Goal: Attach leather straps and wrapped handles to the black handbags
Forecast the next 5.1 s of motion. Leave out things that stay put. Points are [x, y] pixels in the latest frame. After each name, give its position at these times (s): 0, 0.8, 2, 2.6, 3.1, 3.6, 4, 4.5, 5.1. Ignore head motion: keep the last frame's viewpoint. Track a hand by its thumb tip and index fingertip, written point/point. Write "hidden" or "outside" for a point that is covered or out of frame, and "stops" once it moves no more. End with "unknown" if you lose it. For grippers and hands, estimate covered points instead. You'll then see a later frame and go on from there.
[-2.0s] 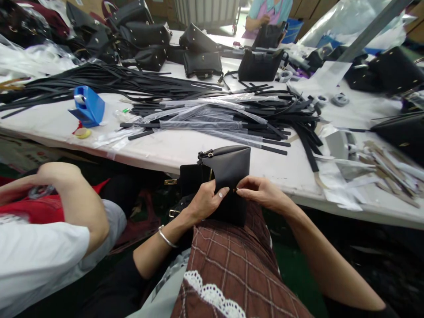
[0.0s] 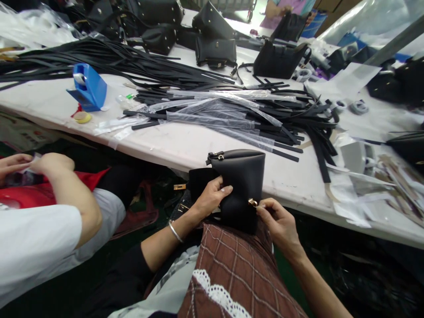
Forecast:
black leather handbag: [237, 187] [233, 189] [225, 189] [226, 192] [256, 222] [239, 202] [234, 200] stops
left hand: [235, 188]/[236, 181] [224, 187]/[219, 187] [216, 177]/[215, 170] [210, 176]/[216, 179] [239, 187]/[243, 189] [221, 187]/[222, 183] [227, 156]/[229, 151] [234, 153]/[235, 151] [230, 154]/[231, 149]
right hand: [259, 208]/[261, 211] [255, 220]/[256, 223] [287, 254]/[286, 259] [278, 237]/[275, 247] [293, 215]/[281, 214] [256, 164]/[265, 145] [250, 153]/[251, 145] stops

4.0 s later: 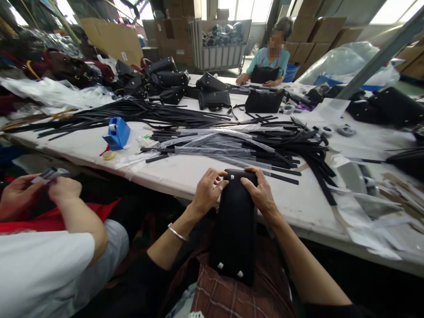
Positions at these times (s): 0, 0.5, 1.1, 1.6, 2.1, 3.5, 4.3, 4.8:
black leather handbag: [235, 225] [233, 226] [233, 224] [241, 191] [245, 192] [243, 192] [243, 190] [239, 192]
left hand: [225, 182]/[226, 177] [231, 179]/[231, 177] [227, 180]/[227, 176] [218, 190]/[212, 188] [216, 216]/[218, 211] [215, 210]/[214, 211] [213, 182]/[213, 185] [221, 226]/[224, 234]
right hand: [244, 178]/[245, 171] [243, 179]/[244, 171] [243, 179]/[245, 171] [259, 165]/[261, 161] [262, 165]/[264, 161] [260, 165]/[262, 161] [261, 166]/[263, 161] [255, 167]/[258, 162]

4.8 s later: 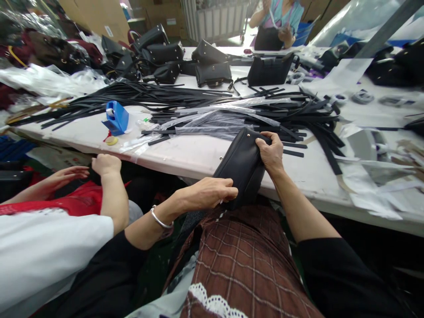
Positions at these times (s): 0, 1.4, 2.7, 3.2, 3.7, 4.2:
black leather handbag: [242, 166] [284, 205] [244, 174] [249, 194] [250, 197] [247, 201]
left hand: [224, 194]/[227, 201] [242, 208]/[244, 211] [237, 168]/[239, 162] [246, 183]/[251, 182] [197, 191]/[204, 189] [216, 197]/[218, 195]
right hand: [259, 140]/[261, 134] [303, 180]/[301, 178] [280, 187]/[280, 184] [254, 166]/[256, 160] [264, 164]/[265, 168] [267, 170]/[267, 174]

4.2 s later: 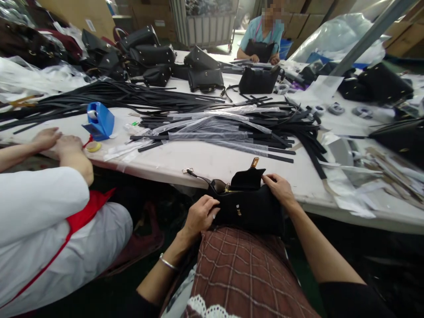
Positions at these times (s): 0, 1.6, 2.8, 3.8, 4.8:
black leather handbag: [246, 209] [225, 245] [234, 198] [232, 198] [232, 203]
black strap in clear plastic sleeve: hidden hidden hidden [238, 155] [273, 172]
right hand: [263, 177]/[263, 180] [218, 182]/[220, 174] [234, 191]/[235, 177] [236, 190]/[236, 178] [290, 169]/[297, 170]

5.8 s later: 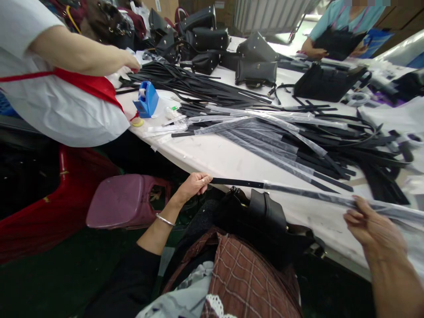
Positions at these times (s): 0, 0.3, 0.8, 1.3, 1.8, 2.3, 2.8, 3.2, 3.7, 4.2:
black strap in clear plastic sleeve: [318, 196] [315, 206] [316, 214] [326, 205] [335, 212] [342, 225] [337, 222] [338, 221] [337, 219] [337, 217]
left hand: [213, 178]/[213, 184] [213, 186]/[216, 187] [212, 192]/[218, 193] [228, 195]/[226, 183] [237, 204]/[233, 200] [238, 195]/[238, 186] [240, 198]/[240, 194] [244, 206]/[244, 200] stops
right hand: [349, 199]/[357, 200] [370, 211]/[358, 210] [364, 212]/[357, 217] [367, 209]/[390, 209] [247, 215]/[242, 200] [257, 201]/[256, 196] [248, 200]/[246, 193] [250, 205]/[248, 200] [253, 208]/[252, 204] [252, 206]/[251, 205]

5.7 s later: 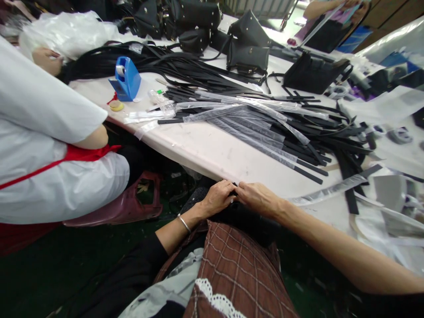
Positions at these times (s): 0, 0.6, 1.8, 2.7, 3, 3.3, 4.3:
black strap in clear plastic sleeve: [317, 196] [316, 195] [315, 196] [314, 195] [313, 198] [312, 195] [299, 194]
left hand: [236, 196]/[235, 196] [236, 198]/[236, 194] [236, 196]/[236, 192] [234, 193]/[237, 193] [232, 197]/[235, 198] [231, 198]/[235, 199] [226, 190]/[230, 192]
right hand: [240, 195]/[239, 196] [238, 196]/[238, 198] [239, 197]/[242, 198] [238, 196]/[239, 194] [242, 200]/[238, 208] [236, 204]/[231, 203] [232, 194]/[232, 192]

